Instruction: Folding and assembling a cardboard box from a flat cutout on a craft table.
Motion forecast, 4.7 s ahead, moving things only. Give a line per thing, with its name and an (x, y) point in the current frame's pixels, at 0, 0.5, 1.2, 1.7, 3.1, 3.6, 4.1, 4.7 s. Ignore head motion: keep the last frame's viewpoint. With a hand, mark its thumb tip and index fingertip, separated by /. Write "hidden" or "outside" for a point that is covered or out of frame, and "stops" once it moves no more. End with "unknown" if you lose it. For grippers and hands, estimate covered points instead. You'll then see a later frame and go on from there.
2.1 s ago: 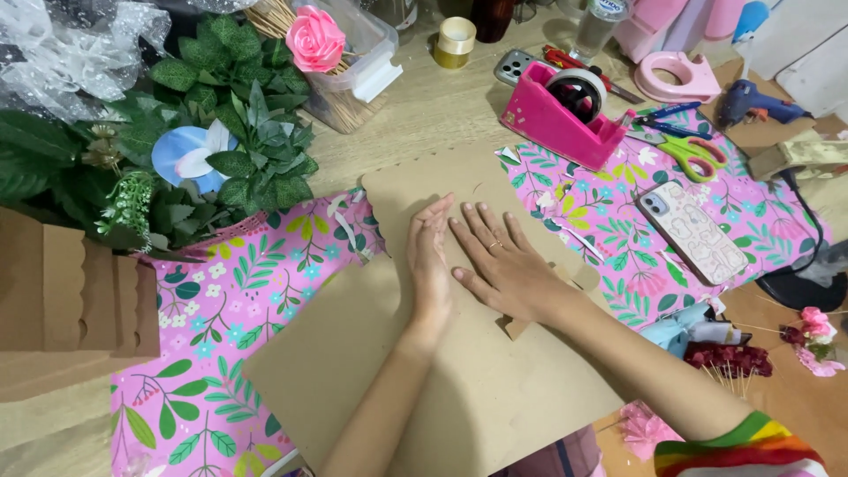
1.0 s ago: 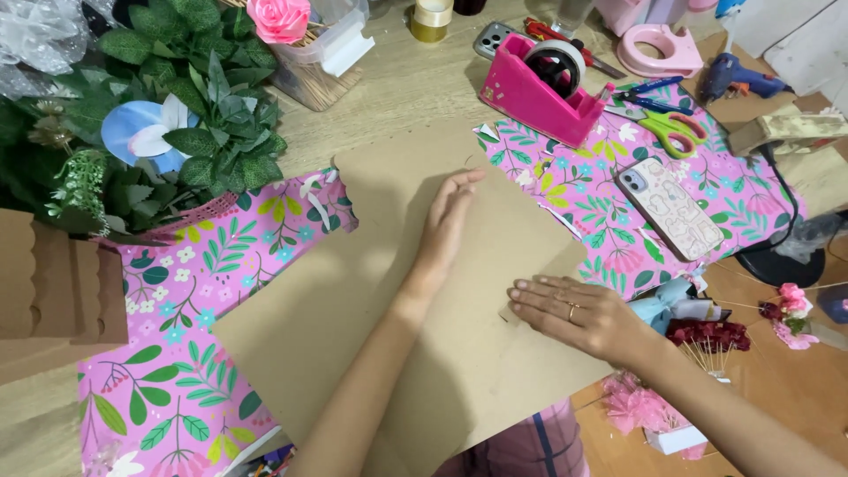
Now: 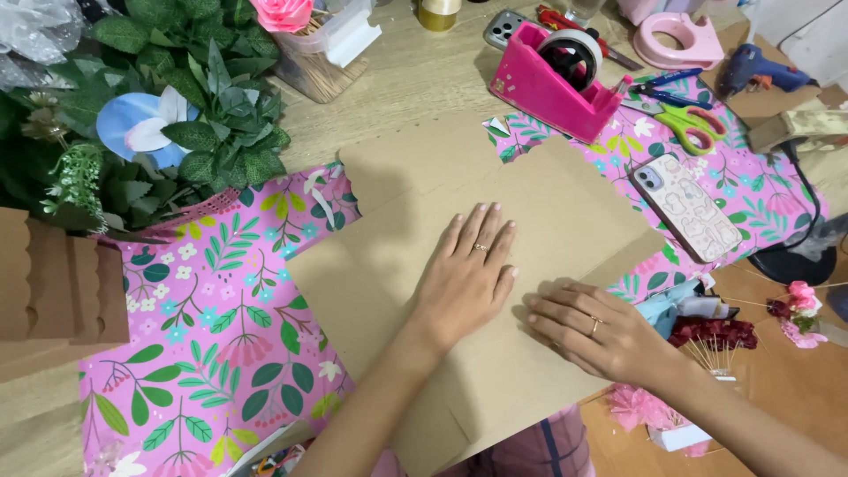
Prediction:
flat brown cardboard box cutout: (470, 285) (468, 285) (456, 281) (459, 279) (462, 286) (465, 273) (457, 267) (462, 267)
left hand: (513, 268)/(513, 224) (485, 250)/(502, 212) (445, 208)/(454, 180) (410, 209)/(402, 175) (418, 211)/(430, 183) (398, 194)/(423, 175) (402, 244)/(398, 208) (405, 245)/(401, 208)
right hand: (545, 337)/(529, 319) (501, 303)/(492, 251) (458, 284)/(453, 224) (424, 237)/(422, 185) (490, 377)/(467, 350) (455, 328)/(413, 300) (396, 345)/(397, 280) (402, 297)/(421, 239)

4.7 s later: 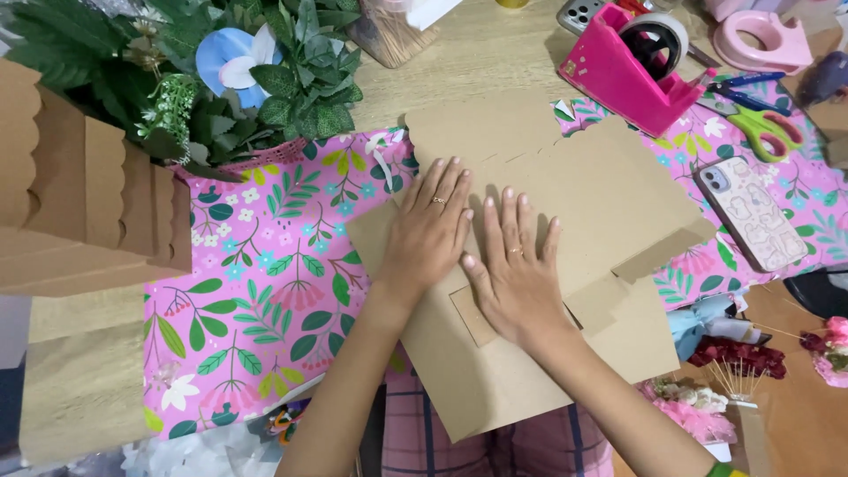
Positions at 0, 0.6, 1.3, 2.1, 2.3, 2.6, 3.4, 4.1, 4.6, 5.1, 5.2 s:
flat brown cardboard box cutout: (523, 238) (532, 240) (532, 246) (563, 276) (564, 280) (559, 277) (547, 262) (538, 261) (551, 259) (562, 264) (564, 267)
left hand: (468, 212)/(469, 175) (465, 216)/(468, 176) (469, 212)/(464, 176) (501, 217)/(497, 186) (503, 218)/(498, 186) (506, 217)/(500, 185) (496, 213)/(488, 175) (409, 190)/(401, 158) (413, 186)/(410, 155) (444, 185)/(452, 155) (460, 191)/(463, 159)
right hand: (461, 260)/(485, 208) (415, 295)/(427, 228) (470, 281)/(475, 243) (552, 427)/(540, 393) (510, 441)/(504, 383) (502, 438)/(491, 388) (514, 369)/(486, 346) (475, 321)/(425, 287) (425, 319)/(421, 272) (415, 395)/(424, 315) (421, 429)/(427, 338)

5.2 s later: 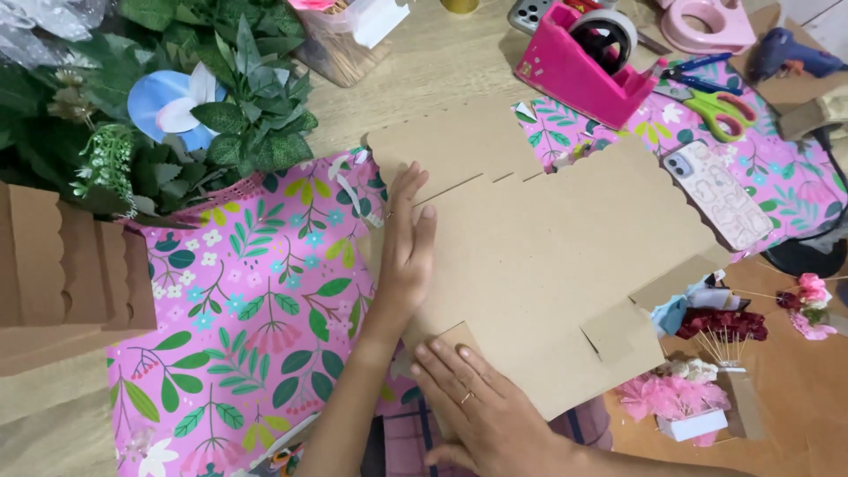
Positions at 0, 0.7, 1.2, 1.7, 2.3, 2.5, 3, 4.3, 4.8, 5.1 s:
flat brown cardboard box cutout: (543, 276) (556, 273) (561, 304) (606, 350) (554, 396) (526, 391) (503, 377) (490, 327) (477, 314) (471, 315)
left hand: (428, 209)/(427, 175) (462, 253)/(440, 206) (429, 344)/(424, 328) (491, 438)/(498, 407) outside outside (639, 474)/(647, 439) (614, 362)/(625, 318) (601, 370)/(616, 319) (600, 372)/(602, 312)
right hand: (418, 462)/(413, 366) outside (643, 418)/(620, 438) (698, 388)/(677, 382) (659, 279)/(654, 279) (588, 236)/(592, 241) (621, 331)/(598, 302) (690, 377)/(659, 349) (670, 298)/(641, 291) (586, 247)/(583, 233)

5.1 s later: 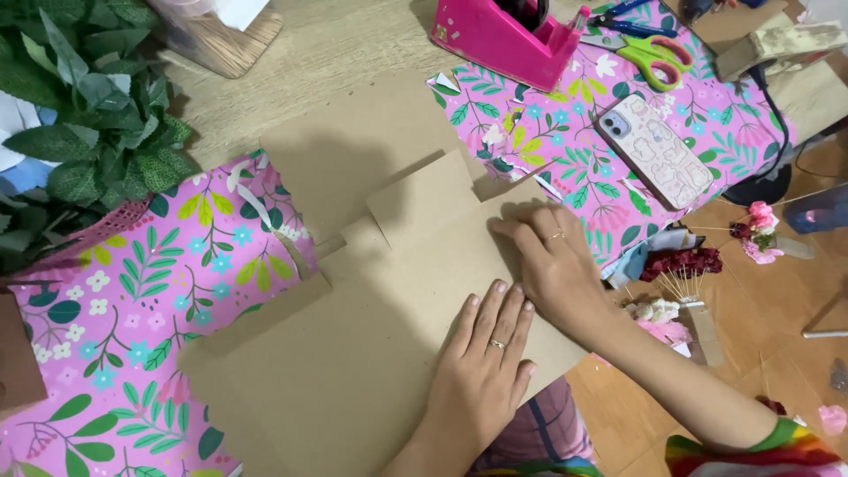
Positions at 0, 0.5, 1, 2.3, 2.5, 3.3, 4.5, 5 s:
flat brown cardboard box cutout: (394, 325) (392, 323) (401, 331) (394, 306) (394, 308) (389, 308) (453, 289) (452, 283)
left hand: (535, 363)/(530, 303) (532, 364)/(526, 301) (525, 415)/(523, 335) (484, 323)/(472, 324) (469, 296)/(436, 286) (325, 286)/(341, 238) (477, 395)/(432, 302) (499, 358)/(440, 316)
right hand: (507, 234)/(502, 220) (529, 214)/(520, 190) (511, 259)/(532, 265) (559, 297)/(549, 293) (535, 279)/(533, 227) (381, 331)/(363, 264) (516, 371)/(505, 328) (509, 331)/(518, 320)

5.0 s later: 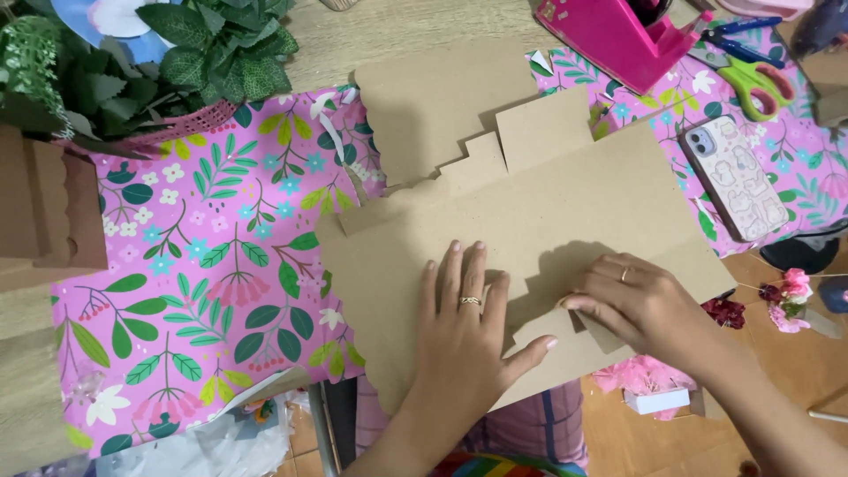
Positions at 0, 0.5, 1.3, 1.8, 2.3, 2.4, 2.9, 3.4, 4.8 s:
flat brown cardboard box cutout: (519, 252) (518, 248) (526, 263) (547, 247) (549, 244) (547, 242) (550, 229) (538, 236) (537, 254)
left hand: (554, 332)/(503, 279) (510, 299)/(493, 248) (488, 324)/(482, 265) (492, 361)/(456, 303) (477, 364)/(441, 355) (472, 353)/(439, 356) (446, 318)/(418, 319) (417, 320)/(396, 260) (359, 282)/(355, 283)
right hand: (567, 310)/(575, 303) (550, 293)/(550, 261) (523, 316)/(527, 310) (524, 351)/(536, 313) (536, 327)/(507, 310) (538, 321)/(511, 308) (515, 309)/(526, 288) (446, 335)/(456, 283) (457, 428)/(461, 394)

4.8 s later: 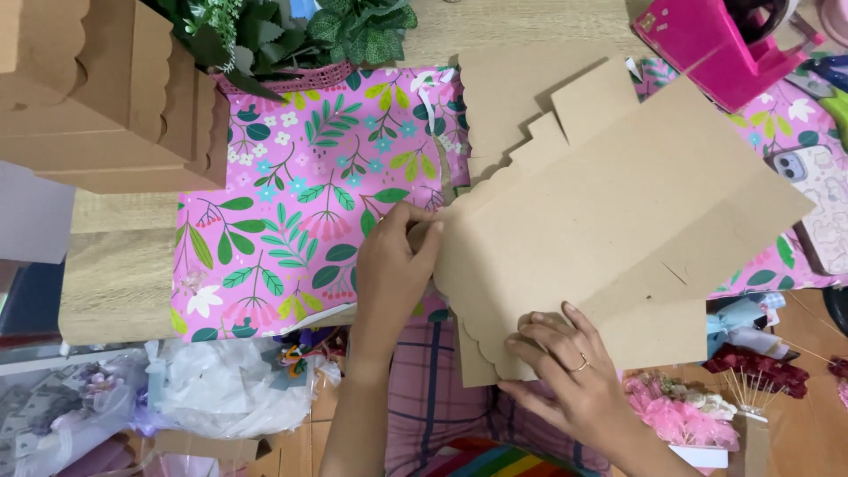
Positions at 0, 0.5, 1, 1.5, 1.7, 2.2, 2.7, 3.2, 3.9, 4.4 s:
flat brown cardboard box cutout: (610, 225) (578, 212) (578, 209) (553, 180) (554, 181) (556, 184) (555, 186) (559, 184) (565, 182) (594, 147)
left hand: (437, 226)/(431, 229) (425, 279)/(411, 292) (429, 283)/(421, 297) (460, 305)/(447, 325) (464, 303)/(448, 327) (496, 334)/(488, 313) (483, 334)/(492, 304) (482, 311)/(481, 306) (485, 294)/(488, 296) (462, 248)/(465, 243)
right hand: (500, 380)/(512, 346) (549, 399)/(551, 366) (563, 370)/(565, 361) (622, 330)/(613, 314) (626, 334)/(617, 321) (645, 333)/(614, 318) (639, 332)/(635, 320) (600, 342)/(599, 327) (608, 334)/(593, 306) (601, 319)/(595, 280)

